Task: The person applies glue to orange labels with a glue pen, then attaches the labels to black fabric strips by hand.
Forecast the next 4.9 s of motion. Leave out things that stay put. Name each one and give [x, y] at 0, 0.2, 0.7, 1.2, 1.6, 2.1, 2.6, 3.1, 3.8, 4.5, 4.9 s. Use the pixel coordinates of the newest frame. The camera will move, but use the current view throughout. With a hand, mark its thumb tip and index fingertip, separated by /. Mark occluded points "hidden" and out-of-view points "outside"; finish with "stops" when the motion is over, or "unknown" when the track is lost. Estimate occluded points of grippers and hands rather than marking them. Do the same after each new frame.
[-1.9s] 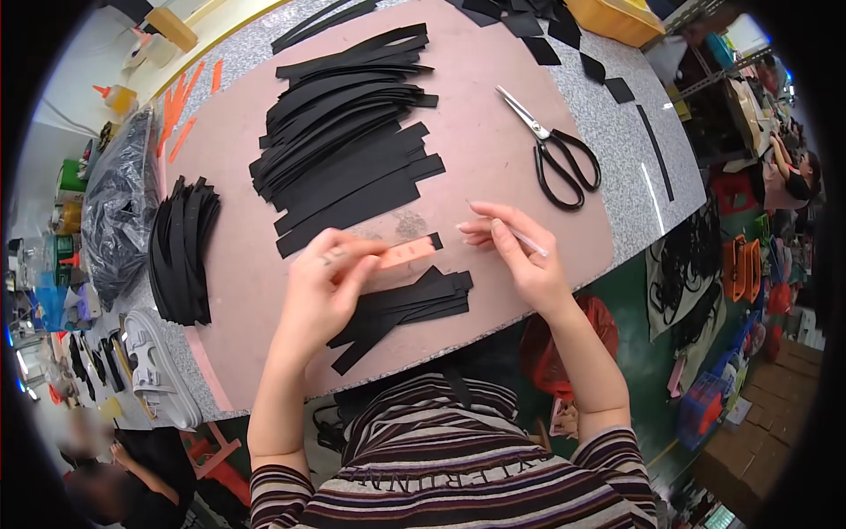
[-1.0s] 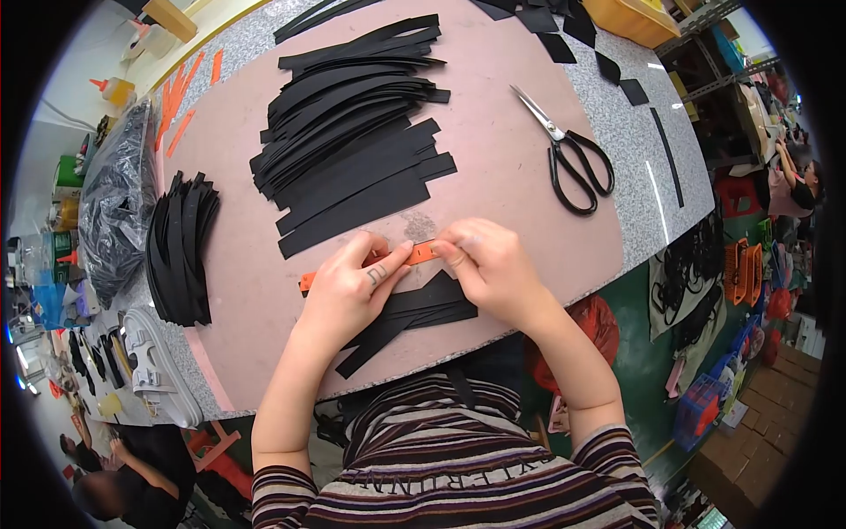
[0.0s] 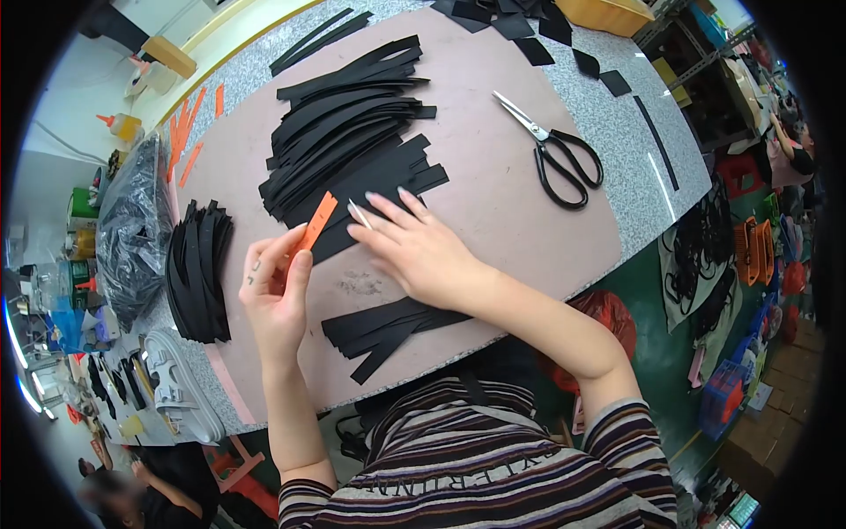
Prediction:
orange slotted template strip: [313, 229] [336, 238] [422, 249] [316, 287] [341, 215] [412, 237] [403, 246] [324, 215] [407, 238] [402, 241] [286, 210]
thin white pen: [361, 217] [391, 219] [473, 229] [448, 251] [407, 274] [456, 215] [432, 223] [409, 275] [433, 213] [424, 215] [385, 297]
black fabric strip: [341, 243] [375, 267] [375, 278] [376, 289] [376, 297] hidden hidden hidden hidden hidden hidden
black fabric strip: [338, 233] [369, 261] [407, 233] [407, 233] [407, 233] [407, 233] [392, 267] [377, 302] hidden hidden hidden
black fabric strip: hidden hidden hidden hidden hidden hidden hidden [376, 256] hidden hidden [360, 314]
left hand: [304, 255]/[296, 231] [334, 262]/[327, 237] [405, 266]/[414, 243] [406, 264]/[411, 243] [339, 236]/[334, 211] [400, 256]/[399, 233] [396, 255]/[399, 233] [323, 234]/[316, 211] [397, 253]/[397, 232] [383, 244]/[386, 224] [278, 233]/[270, 211]
right hand: [384, 268]/[361, 233] [415, 265]/[399, 224] [451, 230]/[455, 232] [425, 256]/[428, 250] [438, 301]/[418, 283] [438, 218]/[438, 219] [417, 237]/[418, 231] [443, 292]/[424, 280] [412, 221]/[424, 222] [409, 242]/[411, 236] [418, 316]/[397, 300]

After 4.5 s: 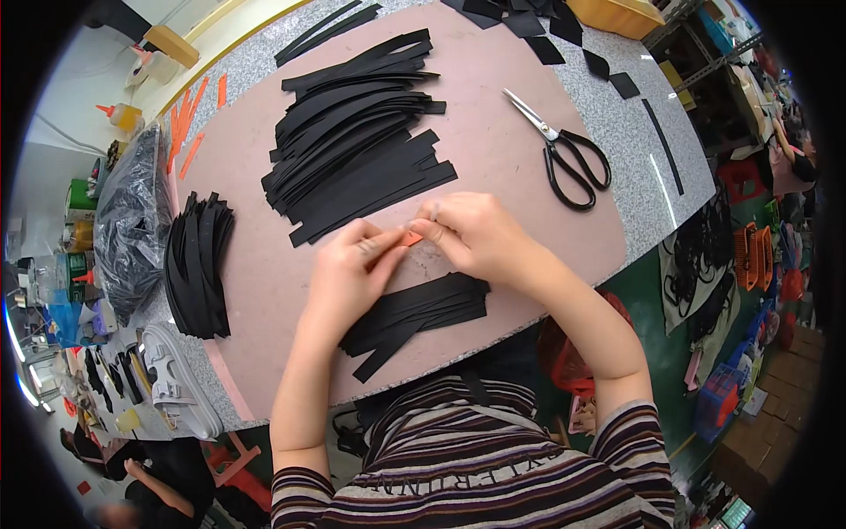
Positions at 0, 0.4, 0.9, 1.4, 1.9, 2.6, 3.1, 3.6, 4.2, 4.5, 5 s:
orange slotted template strip: [410, 238] [291, 204] [314, 208] [418, 243] [414, 243] [345, 207] [429, 210] [429, 212] [333, 189] [303, 189] [429, 214]
thin white pen: [434, 213] [390, 295] [390, 220] [528, 210] [448, 235] [427, 227] [494, 183] [458, 172] [390, 202] [396, 250] [499, 180]
black fabric strip: hidden [380, 205] [374, 263] [461, 221] [461, 221] [461, 221] hidden hidden hidden hidden hidden
black fabric strip: hidden hidden hidden hidden hidden hidden [445, 230] [445, 230] [445, 230] [370, 273] [458, 227]
left hand: [390, 241]/[393, 220] [282, 228]/[274, 205] [313, 231]/[307, 205] [400, 259]/[406, 235] [401, 255]/[409, 234] [335, 229]/[330, 203] [412, 231]/[413, 207] [419, 229]/[420, 207] [324, 213]/[316, 189] [300, 215]/[292, 191] [413, 235]/[414, 212]
right hand: [418, 240]/[420, 233] [423, 315]/[403, 298] [404, 255]/[385, 217] [499, 203]/[490, 202] [426, 236]/[433, 234] [454, 264]/[440, 249] [494, 185]/[485, 170] [434, 191]/[439, 192] [419, 234]/[409, 223] [434, 276]/[423, 266] [482, 182]/[478, 177]

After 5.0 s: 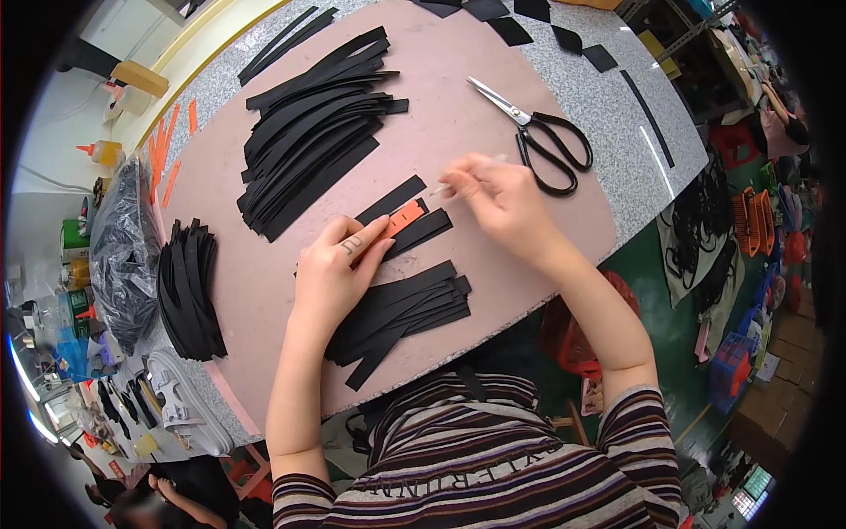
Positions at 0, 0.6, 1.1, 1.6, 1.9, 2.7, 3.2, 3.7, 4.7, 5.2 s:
orange slotted template strip: [399, 218] [391, 228] [313, 206] [400, 195] [399, 197] [313, 184] [405, 215] [405, 216] [302, 195] [422, 226]
thin white pen: [465, 176] [398, 200] [363, 226] [468, 160] [417, 163] [363, 184] [470, 172] [428, 179] [355, 205] [525, 189]
black fabric strip: [390, 200] [390, 200] [390, 200] [390, 200] [375, 206] [334, 222] [397, 284] hidden hidden hidden
black fabric strip: hidden hidden [404, 216] [404, 216] [404, 216] [404, 216] [404, 216] [381, 225] [336, 242] [411, 278]
left hand: [386, 241]/[384, 218] [386, 241]/[386, 221] [300, 230]/[294, 209] [387, 212]/[384, 193] [388, 213]/[387, 195] [301, 204]/[293, 182] [390, 238]/[388, 216] [390, 234]/[391, 213] [289, 222]/[282, 198] [406, 245]/[405, 222]
right hand: [447, 180]/[443, 175] [386, 210]/[392, 210] [397, 261]/[378, 248] [469, 166]/[459, 151] [400, 174]/[413, 176] [392, 227]/[374, 215] [470, 186]/[461, 172] [404, 195]/[417, 198] [385, 238]/[376, 228] [500, 187]/[486, 172]

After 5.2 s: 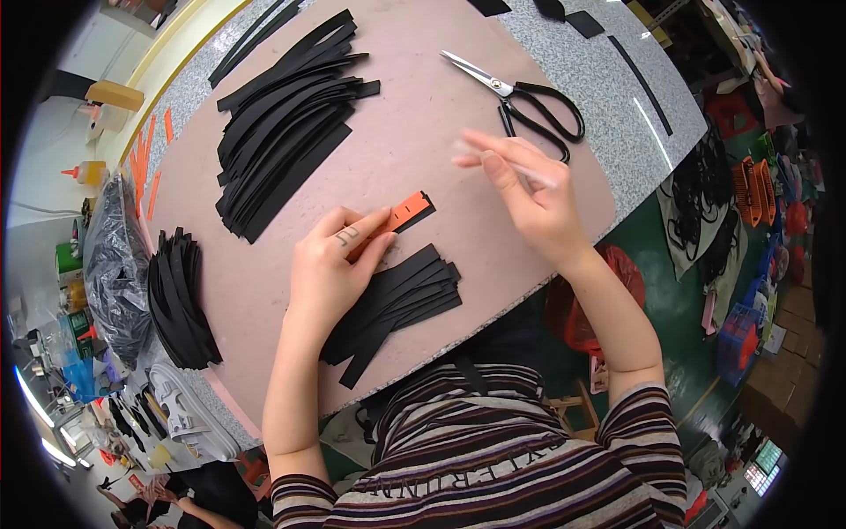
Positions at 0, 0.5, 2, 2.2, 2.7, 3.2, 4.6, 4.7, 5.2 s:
orange slotted template strip: [402, 213] [401, 217] [406, 217] [403, 221] [294, 191] [251, 241] [220, 241] [231, 233] [393, 236]
thin white pen: [509, 164] [430, 183] [456, 190] [436, 195] [348, 227] [280, 89] [303, 227] [315, 250] [495, 185]
black fabric strip: [416, 218] [416, 218] hidden hidden [330, 266] [355, 285] hidden hidden hidden
black fabric strip: hidden hidden hidden hidden hidden hidden [312, 277] [310, 286] [412, 217]
small stack of black fabric strips: hidden hidden hidden hidden hidden hidden [288, 254] [296, 256] [331, 234]
left hand: [386, 235]/[383, 210] [390, 235]/[391, 210] [391, 238]/[394, 212] [392, 238]/[395, 213] [295, 216]/[287, 191] [249, 262]/[236, 242] [222, 269]/[205, 249] [233, 261]/[219, 239] [377, 258]/[378, 231]
right hand: [480, 164]/[465, 148] [402, 201]/[412, 199] [432, 197]/[435, 199] [411, 208]/[422, 206] [379, 252]/[365, 239] [310, 140]/[292, 128] [332, 307]/[304, 239] [344, 330]/[314, 250] [464, 186]/[453, 185]

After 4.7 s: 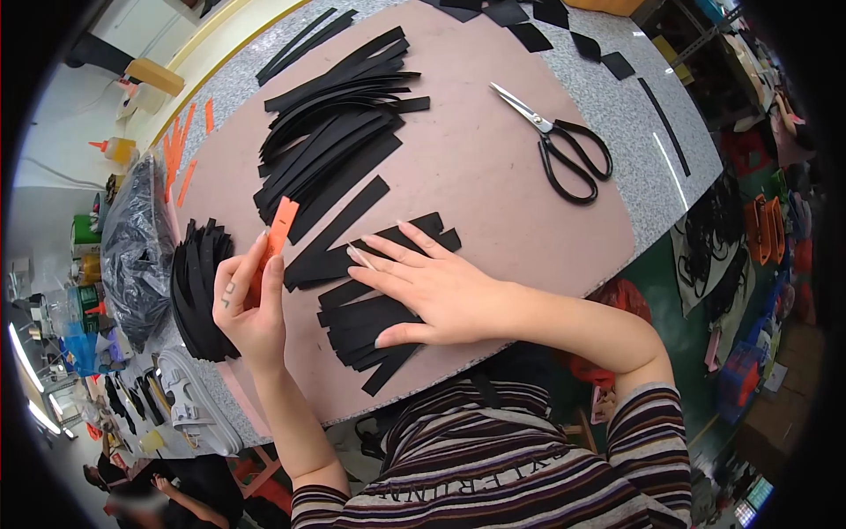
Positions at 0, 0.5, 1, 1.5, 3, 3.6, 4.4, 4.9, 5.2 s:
orange slotted template strip: [278, 231] [435, 253] [430, 257] [381, 225] [430, 223] [357, 202] [420, 236] [418, 234] [405, 217]
thin white pen: [361, 258] [534, 215] [471, 249] [422, 220] [463, 205] [379, 245] [456, 225] [446, 218] [455, 221]
black fabric strip: [346, 292] [455, 237] [455, 237] [455, 237] hidden hidden hidden hidden hidden
small stack of black fabric strips: [337, 262] [378, 245] [378, 245] [397, 249] [400, 208] stops
left hand: [277, 258]/[266, 235] [416, 272]/[423, 247] [418, 270]/[425, 247] [373, 249]/[370, 220] [417, 238]/[422, 216] [347, 221]/[344, 199] [403, 245]/[415, 223] [404, 246]/[412, 225] [379, 233]/[386, 208]
right hand: [381, 337]/[359, 258] [507, 214]/[496, 211] [441, 254]/[449, 252] [435, 264]/[432, 251] [440, 211]/[448, 208] [418, 267]/[397, 252] [433, 226]/[439, 224] [422, 226]/[430, 224] [427, 239]/[437, 237]

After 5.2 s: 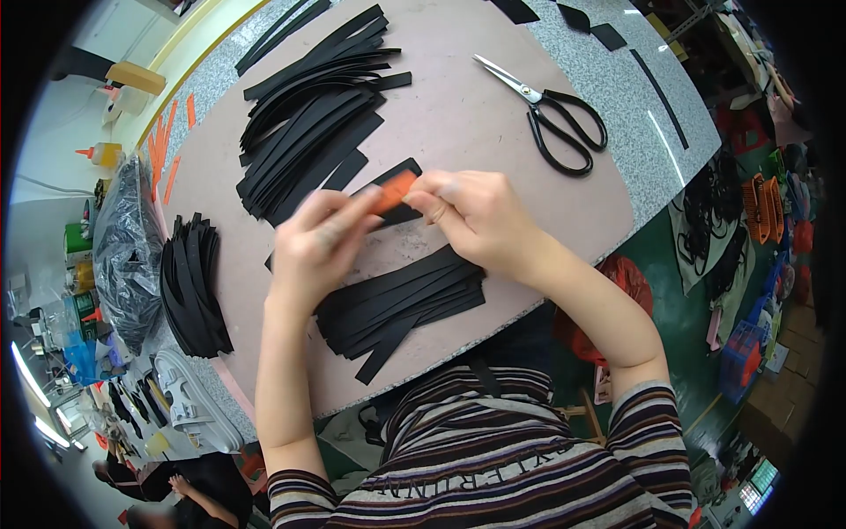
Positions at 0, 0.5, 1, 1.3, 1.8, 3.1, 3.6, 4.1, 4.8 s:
orange slotted template strip: [387, 196] [343, 196] [392, 199] [385, 203] [292, 173] [393, 203] [294, 169] [285, 169] [387, 191]
thin white pen: [440, 196] [408, 251] [421, 169] [407, 181] [348, 186] [423, 184] [351, 182] [388, 256] [409, 149]
left hand: [361, 214]/[367, 187] [337, 220]/[331, 186] [380, 214]/[384, 191] [380, 215]/[385, 191] [288, 199]/[278, 170] [383, 215]/[385, 191] [290, 195]/[278, 172] [288, 198]/[275, 174] [375, 205]/[375, 184]
right hand: [411, 216]/[422, 214] [439, 269]/[415, 254] [402, 177]/[409, 177] [387, 190]/[400, 190] [382, 222]/[371, 212] [396, 195]/[409, 196] [379, 219]/[378, 209] [417, 273]/[407, 264] [384, 168]/[405, 172]

